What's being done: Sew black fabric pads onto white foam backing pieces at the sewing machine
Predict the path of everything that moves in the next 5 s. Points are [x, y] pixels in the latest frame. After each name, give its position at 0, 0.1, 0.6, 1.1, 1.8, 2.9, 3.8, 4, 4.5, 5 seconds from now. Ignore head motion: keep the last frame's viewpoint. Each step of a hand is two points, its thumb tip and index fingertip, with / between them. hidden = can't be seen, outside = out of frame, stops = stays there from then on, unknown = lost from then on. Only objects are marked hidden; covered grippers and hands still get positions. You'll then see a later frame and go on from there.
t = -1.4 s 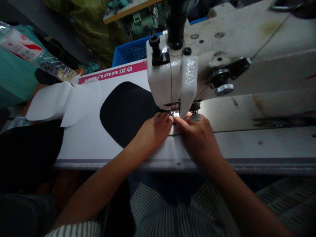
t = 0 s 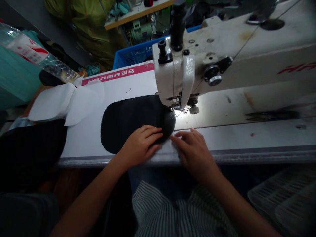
black rounded fabric pad: [135, 121] [135, 122] [135, 123] [136, 121] [136, 115] [134, 127] [137, 131] [139, 132] [144, 137] [144, 137]
left hand: [160, 147]/[164, 136] [157, 140]/[162, 136] [161, 138]/[170, 131] [163, 137]/[171, 129] [158, 134]/[165, 129] [168, 119]/[170, 115] [168, 125]/[172, 117] [170, 124]/[172, 113] [169, 190]/[168, 154] [146, 168]/[159, 157]
right hand: [180, 146]/[170, 138] [181, 144]/[173, 138] [171, 143]/[169, 138] [173, 143]/[170, 137] [168, 139]/[164, 134] [179, 122]/[174, 117] [172, 129]/[170, 122] [173, 125]/[172, 116] [174, 167]/[170, 160] [171, 174]/[165, 164]

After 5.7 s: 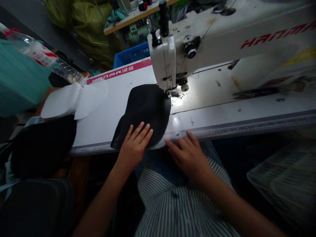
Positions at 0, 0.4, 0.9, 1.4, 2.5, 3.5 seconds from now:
black rounded fabric pad: [144, 117] [147, 120] [148, 121] [147, 117] [145, 99] [143, 93]
left hand: [141, 142]/[154, 131] [152, 145]/[163, 134] [161, 150]/[163, 135] [163, 115]/[166, 102] [164, 113]/[168, 107] [154, 105]/[158, 104]
right hand: [172, 149]/[166, 141] [173, 149]/[167, 142] [175, 144]/[169, 135] [177, 144]/[169, 135] [174, 112]/[170, 109] [167, 117]/[164, 111]

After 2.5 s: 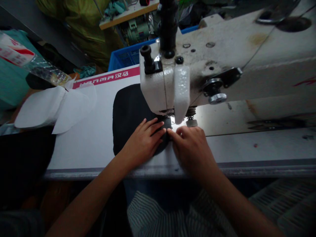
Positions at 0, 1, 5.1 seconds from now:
black rounded fabric pad: [138, 118] [134, 114] [92, 125]
left hand: [161, 139]/[166, 131] [148, 131]/[154, 127] [58, 206]/[78, 184]
right hand: [173, 138]/[169, 132] [164, 146]/[160, 136] [148, 180]/[125, 181]

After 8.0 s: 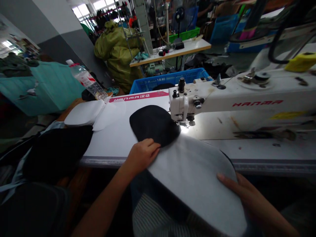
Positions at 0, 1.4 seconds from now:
black rounded fabric pad: [154, 125] [155, 133]
white foam piece with dark fabric underside: [197, 181] [177, 159]
left hand: [157, 148]/[159, 146] [142, 142]/[144, 148]
right hand: [219, 171]/[214, 170] [191, 152]/[186, 153]

